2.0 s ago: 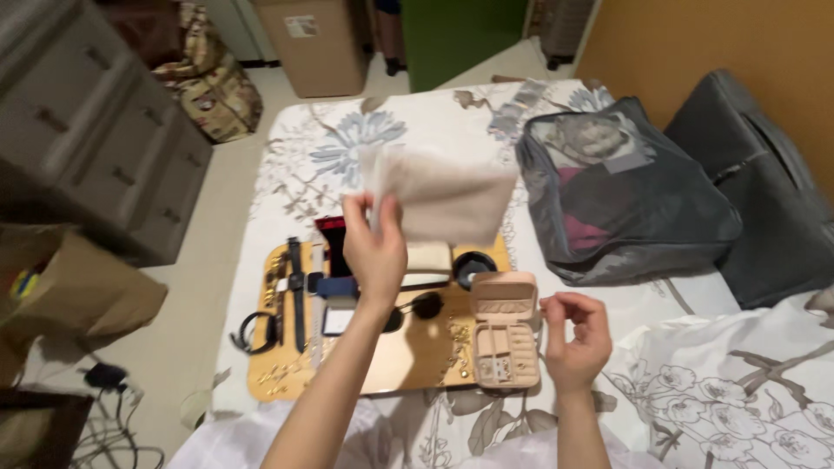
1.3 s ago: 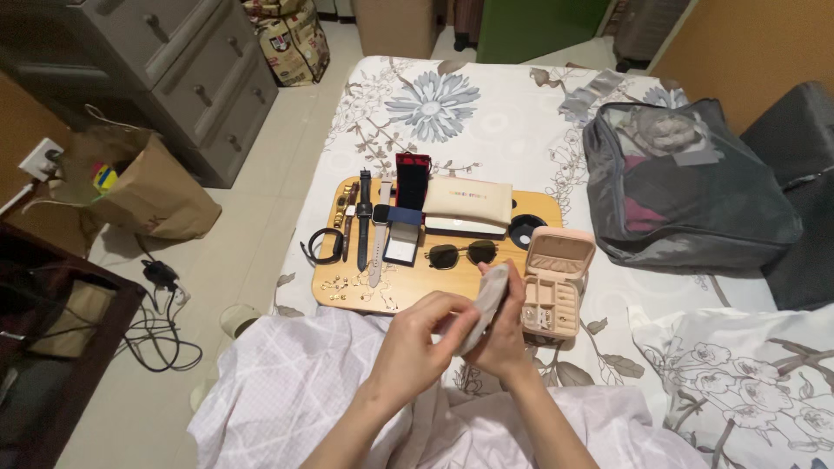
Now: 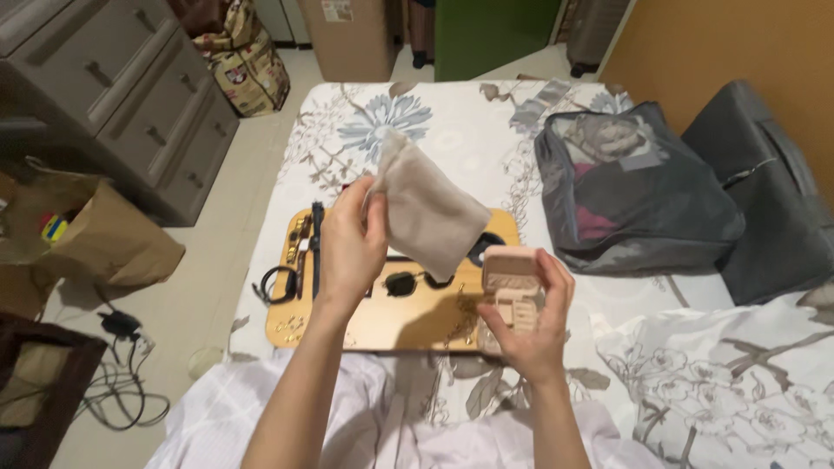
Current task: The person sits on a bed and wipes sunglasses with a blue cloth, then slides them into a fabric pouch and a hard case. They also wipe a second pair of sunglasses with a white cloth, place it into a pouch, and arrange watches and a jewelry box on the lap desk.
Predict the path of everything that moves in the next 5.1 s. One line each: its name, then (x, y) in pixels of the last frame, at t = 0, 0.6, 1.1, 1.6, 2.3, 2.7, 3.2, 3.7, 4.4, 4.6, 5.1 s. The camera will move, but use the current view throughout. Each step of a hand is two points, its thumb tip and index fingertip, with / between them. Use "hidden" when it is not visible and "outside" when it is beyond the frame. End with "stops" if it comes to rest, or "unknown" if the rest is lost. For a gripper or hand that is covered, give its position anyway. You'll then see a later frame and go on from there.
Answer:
translucent gray-white fabric pouch: (426, 208) (449, 323) (424, 327) (421, 334) (425, 333) (431, 345) (432, 340) (455, 311) (423, 329) (438, 328) (448, 318)
left hand: (374, 203)/(375, 192) (437, 327)/(436, 314) (395, 319)/(395, 300) (402, 308)/(406, 319) (405, 349)/(407, 333) (419, 357)/(410, 352) (412, 375)/(396, 347) (420, 371)/(421, 356) (405, 372)/(429, 331) (412, 355)/(449, 330) (433, 343)/(429, 321)
right hand: (475, 305)/(545, 250) (414, 345)/(473, 274) (405, 370)/(468, 277) (408, 370)/(451, 280) (394, 375)/(453, 279) (397, 396)/(430, 292) (402, 383)/(434, 301) (405, 370)/(428, 330) (382, 387)/(468, 280) (411, 342)/(455, 291) (437, 336)/(425, 309)

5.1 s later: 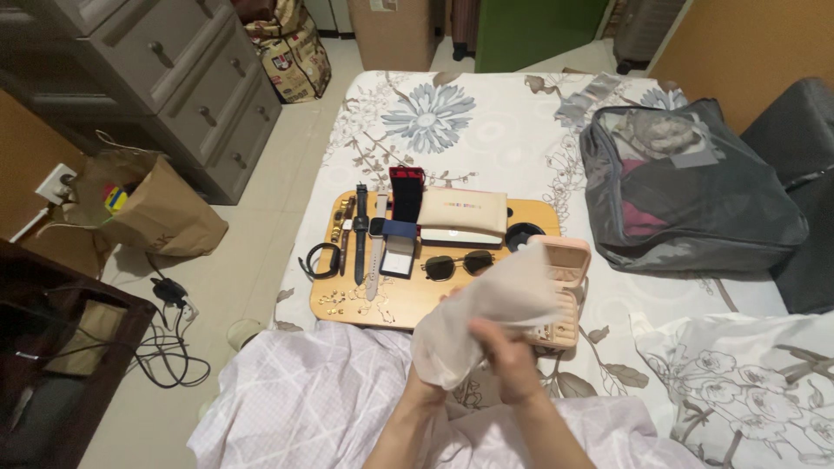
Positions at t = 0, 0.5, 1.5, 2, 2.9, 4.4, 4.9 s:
translucent gray-white fabric pouch: (485, 310) (473, 328) (470, 335) (510, 326) (485, 324) (467, 334) (496, 324)
left hand: (467, 334)/(464, 313) (471, 360)/(463, 330) (485, 359)/(478, 337) (492, 361)/(494, 336) (467, 347)/(468, 323) (476, 340)/(462, 329) (462, 352)/(460, 318)
right hand: (476, 325)/(463, 299) (526, 295)/(514, 291) (519, 316)/(492, 286) (543, 314)/(513, 269) (483, 316)/(451, 287) (502, 316)/(489, 298) (583, 290)/(559, 281)

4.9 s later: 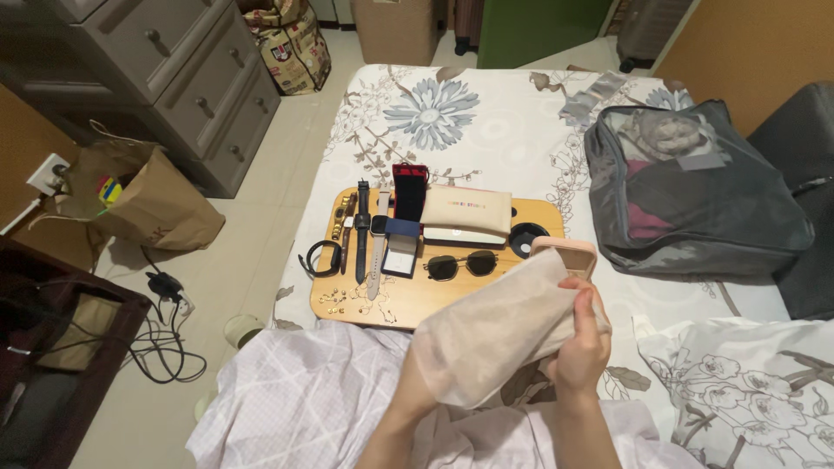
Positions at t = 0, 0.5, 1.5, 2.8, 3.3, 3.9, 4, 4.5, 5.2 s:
translucent gray-white fabric pouch: (502, 328) (561, 255) (534, 198) (528, 220) stops
cream cleaning cloth: hidden (452, 322) (504, 230) (546, 297) (539, 300) (458, 338) (449, 344) (472, 346) (482, 346)
dark-lens metal-frame sunglasses: (461, 266) (461, 266) (461, 266) (459, 268) (450, 264) (458, 374) (455, 375) (462, 361) (471, 366)
left hand: (466, 356)/(464, 322) (414, 307)/(420, 304) (521, 190)/(517, 192) (462, 256)/(460, 253) (453, 269)/(448, 271) (449, 354)/(464, 340) (443, 360)/(459, 341) (452, 362)/(469, 354) (465, 365)/(471, 379)
right hand: (590, 295)/(565, 285) (587, 303)/(640, 277) (615, 283)/(616, 272) (557, 281)/(548, 286) (543, 283)/(535, 287) (471, 322)/(447, 323) (472, 334)/(458, 322) (471, 325)/(474, 320) (475, 338)/(470, 342)

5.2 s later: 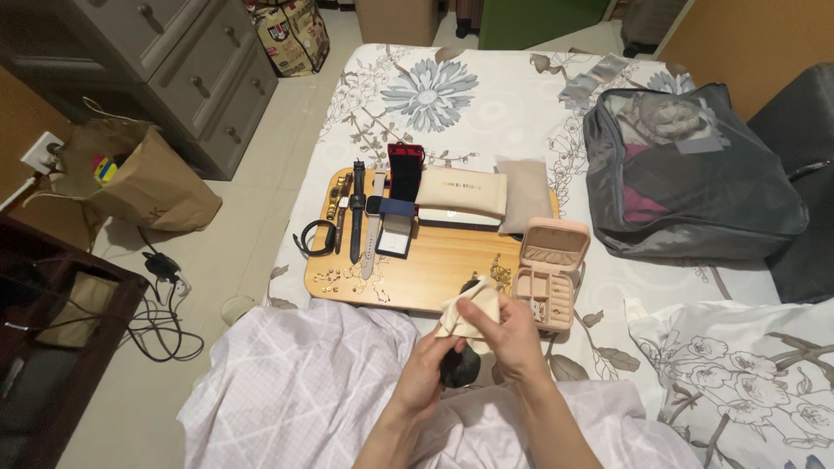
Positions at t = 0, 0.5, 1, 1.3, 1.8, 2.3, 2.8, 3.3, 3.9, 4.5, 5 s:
cream cleaning cloth: (472, 314) (470, 320) (470, 312) (468, 313) (476, 309) (481, 308) (481, 311) (479, 306) (486, 293) (476, 309) (478, 311)
dark-lens metal-frame sunglasses: (463, 336) (452, 334) (458, 339) (459, 339) (460, 339) (464, 342) (468, 353) (459, 335) (475, 350) (463, 342) (461, 342)
left hand: (455, 333)/(460, 346) (441, 334)/(453, 333) (451, 336)/(460, 347) (455, 338)/(458, 353) (445, 336)/(448, 354) (455, 340)/(456, 360) (463, 343)/(464, 362) (446, 334)/(449, 349) (465, 344)/(465, 369) (452, 339)/(453, 361) (446, 335)/(445, 358)
right hand: (465, 305)/(461, 310) (457, 319)/(456, 315) (458, 310)/(458, 309) (460, 307)/(459, 303) (510, 286)/(474, 303) (470, 327)/(474, 299) (474, 316)/(473, 304) (469, 321)/(467, 307) (489, 296)/(483, 290) (467, 328)/(463, 312) (474, 320)/(468, 314)

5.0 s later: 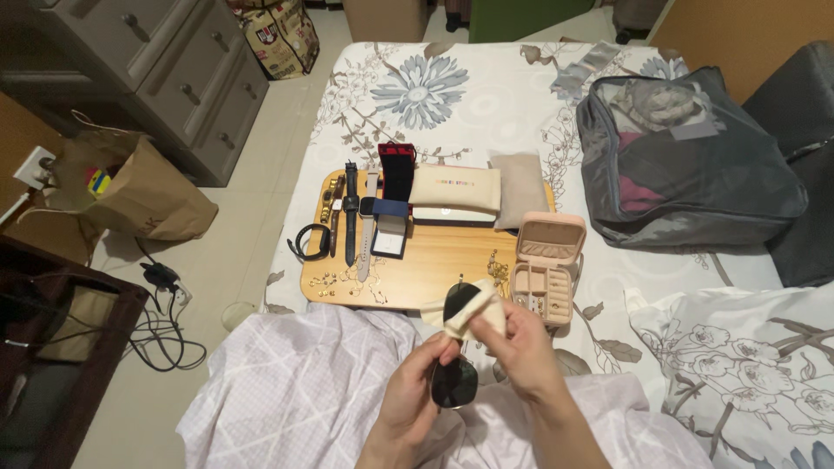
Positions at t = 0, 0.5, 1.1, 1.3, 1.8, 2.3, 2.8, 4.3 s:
cream cleaning cloth: (474, 311) (459, 313) (471, 318) (487, 297) (498, 295) (504, 298) (516, 293) (488, 302)
dark-lens metal-frame sunglasses: (457, 345) (451, 342) (468, 352) (473, 349) (488, 331) (492, 345) (500, 342) (470, 332)
left hand: (443, 338)/(443, 362) (438, 343)/(441, 359) (456, 343)/(459, 365) (463, 337)/(462, 361) (478, 328)/(486, 348) (492, 335)/(500, 351) (495, 339)/(501, 356) (454, 327)/(459, 346)
right hand: (471, 321)/(465, 315) (455, 332)/(450, 323) (470, 322)/(471, 305) (496, 290)/(482, 288) (503, 301)/(497, 290) (502, 301)/(500, 288) (520, 285)/(513, 280) (487, 302)/(478, 301)

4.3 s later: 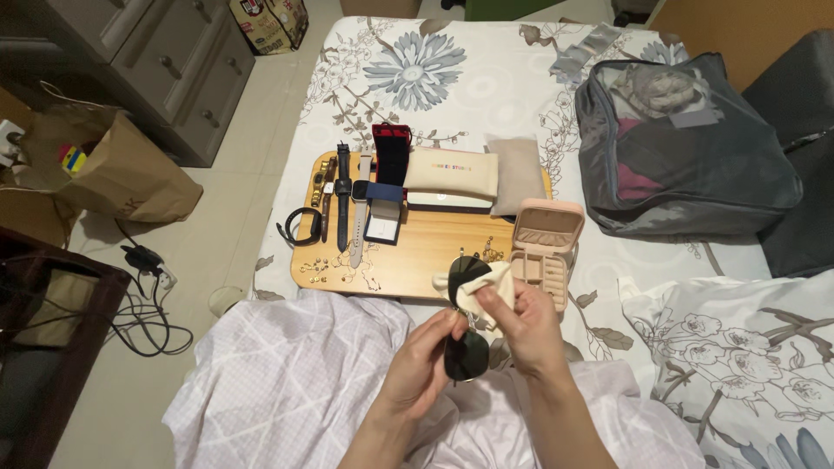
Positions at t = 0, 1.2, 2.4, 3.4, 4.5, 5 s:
cream cleaning cloth: (483, 289) (480, 323) (471, 326) (464, 327) (502, 318) (502, 317)
dark-lens metal-frame sunglasses: (465, 319) (449, 300) (442, 304) (441, 306) (422, 298) (434, 304)
left hand: (448, 315)/(454, 333) (441, 308)/(452, 307) (440, 303)/(444, 298) (441, 310)/(446, 292) (416, 302)/(416, 297) (429, 308)/(433, 291)
right hand: (483, 289)/(473, 288) (470, 343)/(458, 318) (464, 332)/(453, 333) (452, 335)/(449, 327) (509, 324)/(493, 326) (528, 319)/(504, 310)

